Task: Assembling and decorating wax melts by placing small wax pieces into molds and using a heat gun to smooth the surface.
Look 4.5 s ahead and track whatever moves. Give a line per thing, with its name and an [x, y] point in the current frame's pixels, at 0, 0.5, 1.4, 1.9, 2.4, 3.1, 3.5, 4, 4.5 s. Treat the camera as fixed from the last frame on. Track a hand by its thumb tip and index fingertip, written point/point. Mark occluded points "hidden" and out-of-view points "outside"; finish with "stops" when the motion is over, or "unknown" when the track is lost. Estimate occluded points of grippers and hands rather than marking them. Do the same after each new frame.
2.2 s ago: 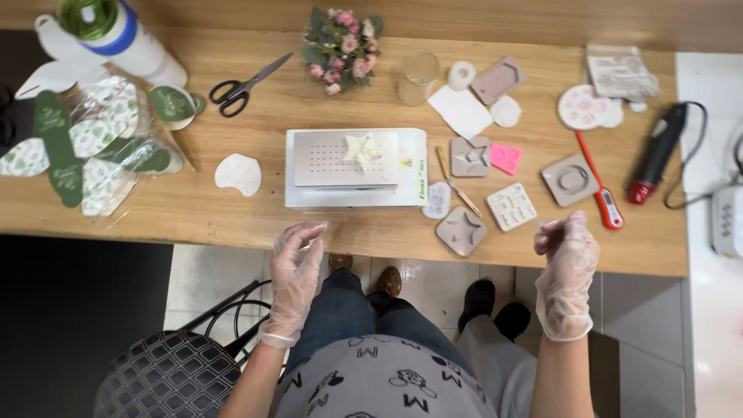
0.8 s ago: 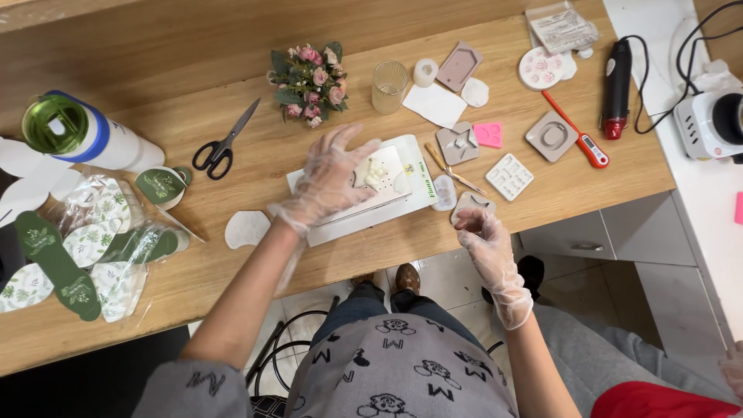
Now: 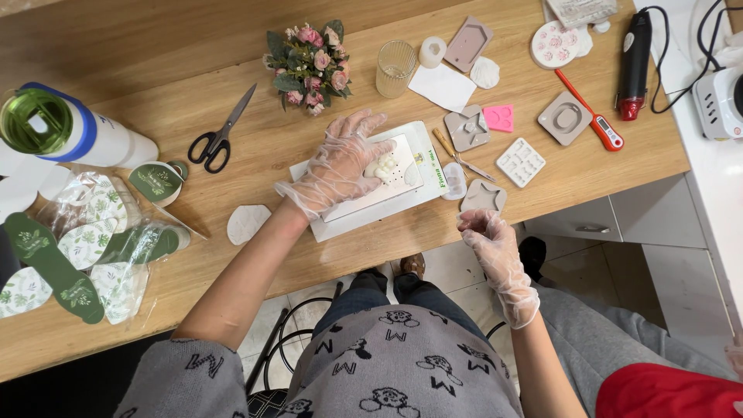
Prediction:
left hand: [377, 184]/[392, 146] [378, 183]/[391, 142] [382, 178]/[385, 137] [378, 180]/[380, 134] [379, 175]/[373, 133] [377, 171]/[371, 137] [373, 175]/[362, 132] [344, 173]/[325, 145] [314, 194]/[303, 173]
right hand: [464, 236]/[461, 217] [460, 232]/[457, 213] [409, 196]/[392, 159] [415, 194]/[396, 154] [400, 204]/[375, 165] [409, 198]/[381, 161] [439, 192]/[421, 149] [466, 219]/[464, 190] [494, 225]/[498, 202]

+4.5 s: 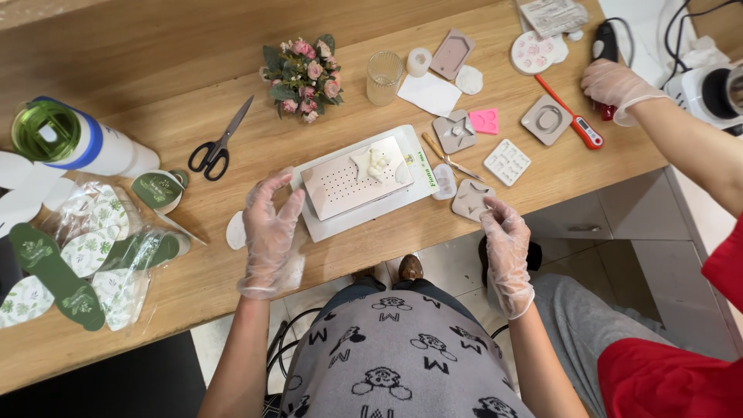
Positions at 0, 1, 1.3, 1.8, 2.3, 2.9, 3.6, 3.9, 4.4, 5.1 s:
white square multi-cavity silicone mold: [506, 163] [506, 163] [507, 159] [502, 172] [565, 177] [497, 224] [256, 280] [141, 313] [141, 372] [154, 284]
steel melting pot with wire handle: [736, 88] [736, 88] [736, 88] [736, 88] [736, 88] outside [612, 118] [403, 215] [295, 213] [297, 199]
left hand: [306, 194]/[294, 174] [333, 180]/[332, 156] [359, 185]/[356, 160] [527, 175]/[518, 145] [577, 141]/[573, 156] [486, 213]/[486, 200] [218, 279]/[227, 262] [92, 329]/[98, 314] [93, 395]/[93, 386] [106, 296]/[112, 282]
right hand: [482, 220]/[484, 198] [503, 231]/[503, 220] [512, 185]/[518, 171] [502, 189]/[526, 165] [705, 158]/[727, 123] outside [637, 212]/[661, 216] [466, 282]/[479, 287] [354, 271]/[371, 271] [341, 270]/[359, 266]

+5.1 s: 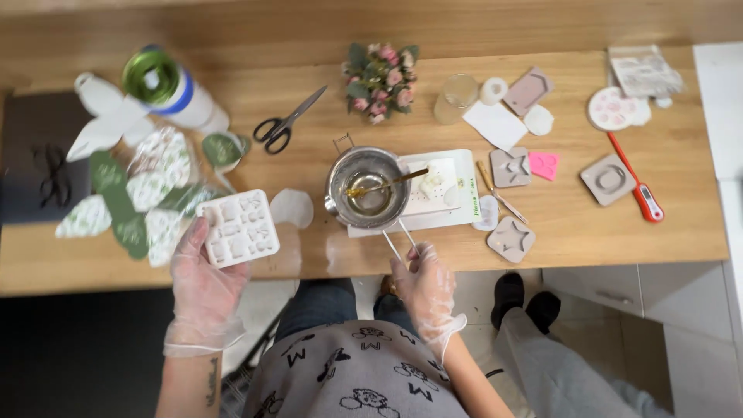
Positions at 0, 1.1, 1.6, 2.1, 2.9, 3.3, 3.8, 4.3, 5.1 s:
white square multi-cavity silicone mold: [238, 228] [238, 196] [274, 192] [276, 220] [301, 214] stops
steel melting pot with wire handle: [368, 188] [382, 173] stops
small white wax piece: hidden [461, 173] [444, 193] [459, 172] [462, 177] [463, 181] [478, 186] [491, 142] [453, 151]
left hand: [201, 226]/[206, 216] [212, 185]/[216, 182] [269, 171]/[265, 176] [285, 197]/[270, 203] [424, 83]/[432, 80] [465, 129]/[469, 132] [469, 132]/[467, 137] [483, 139]/[484, 137] [446, 150]/[453, 139]
right hand: [394, 263]/[411, 264] [448, 179]/[465, 169] [444, 192]/[446, 192] [463, 169]/[464, 170] [470, 186]/[474, 180] [467, 188]/[475, 185] [476, 190]/[493, 189] [490, 146]/[507, 142] [518, 185]/[523, 184]

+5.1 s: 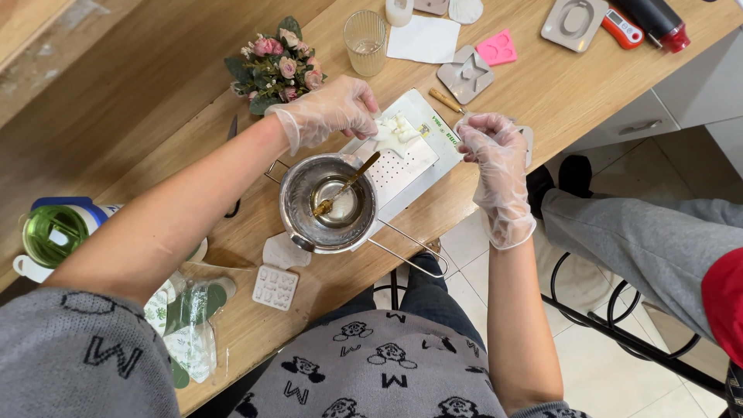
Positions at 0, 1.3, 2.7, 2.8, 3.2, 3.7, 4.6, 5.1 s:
left hand: [374, 132]/[374, 115] [383, 140]/[378, 121] [384, 136]/[379, 120] [382, 136]/[377, 119] [381, 138]/[375, 120] [367, 118]/[365, 114] [386, 136]/[375, 130] [363, 117]/[359, 114]

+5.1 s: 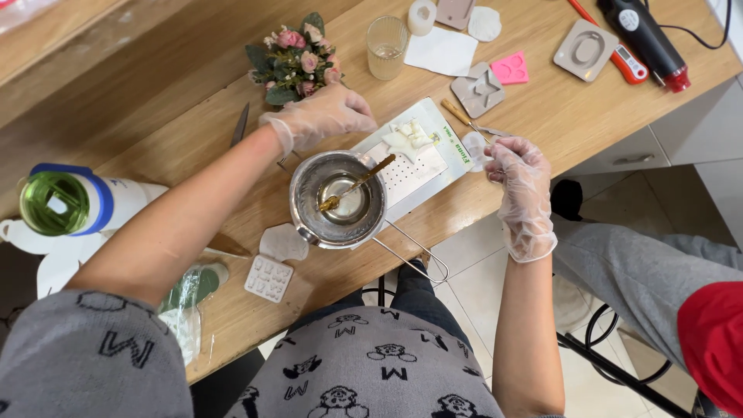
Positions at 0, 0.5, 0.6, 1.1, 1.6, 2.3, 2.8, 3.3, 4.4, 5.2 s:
left hand: [384, 128]/[379, 125] [388, 131]/[386, 130] [387, 131]/[387, 131] [386, 132]/[387, 133] [385, 131]/[386, 133] [384, 144]/[380, 140] [388, 138]/[382, 139] [393, 138]/[381, 139] [278, 120]/[282, 133] [278, 264]/[288, 267]
right hand: [494, 149]/[499, 144] [492, 149]/[497, 143] [492, 149]/[496, 144] [491, 148]/[496, 142] [493, 147]/[496, 142] [492, 148]/[497, 143] [492, 148]/[496, 142] [493, 147]/[497, 143] [514, 146]/[515, 143] [433, 223]/[427, 218]

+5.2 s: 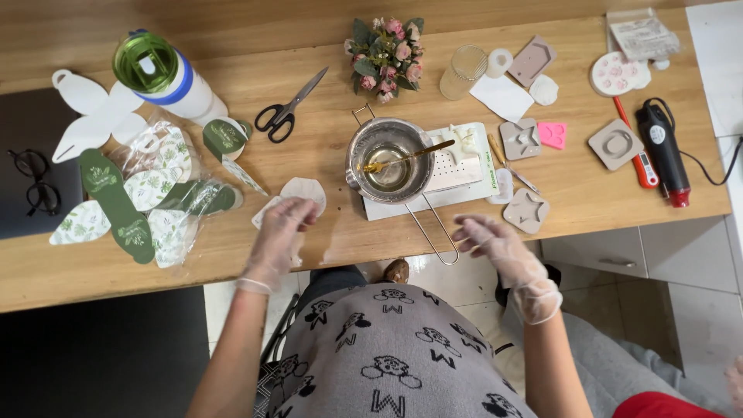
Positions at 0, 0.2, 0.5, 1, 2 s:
left hand: [314, 200]/[320, 208] [346, 220]/[350, 225] [425, 229]/[428, 226] [414, 237]/[417, 234] [330, 225]/[322, 251]
right hand: [466, 221]/[456, 219] [448, 225]/[432, 229] [435, 233]/[426, 240] [433, 239]/[426, 249] [530, 266]/[520, 268]

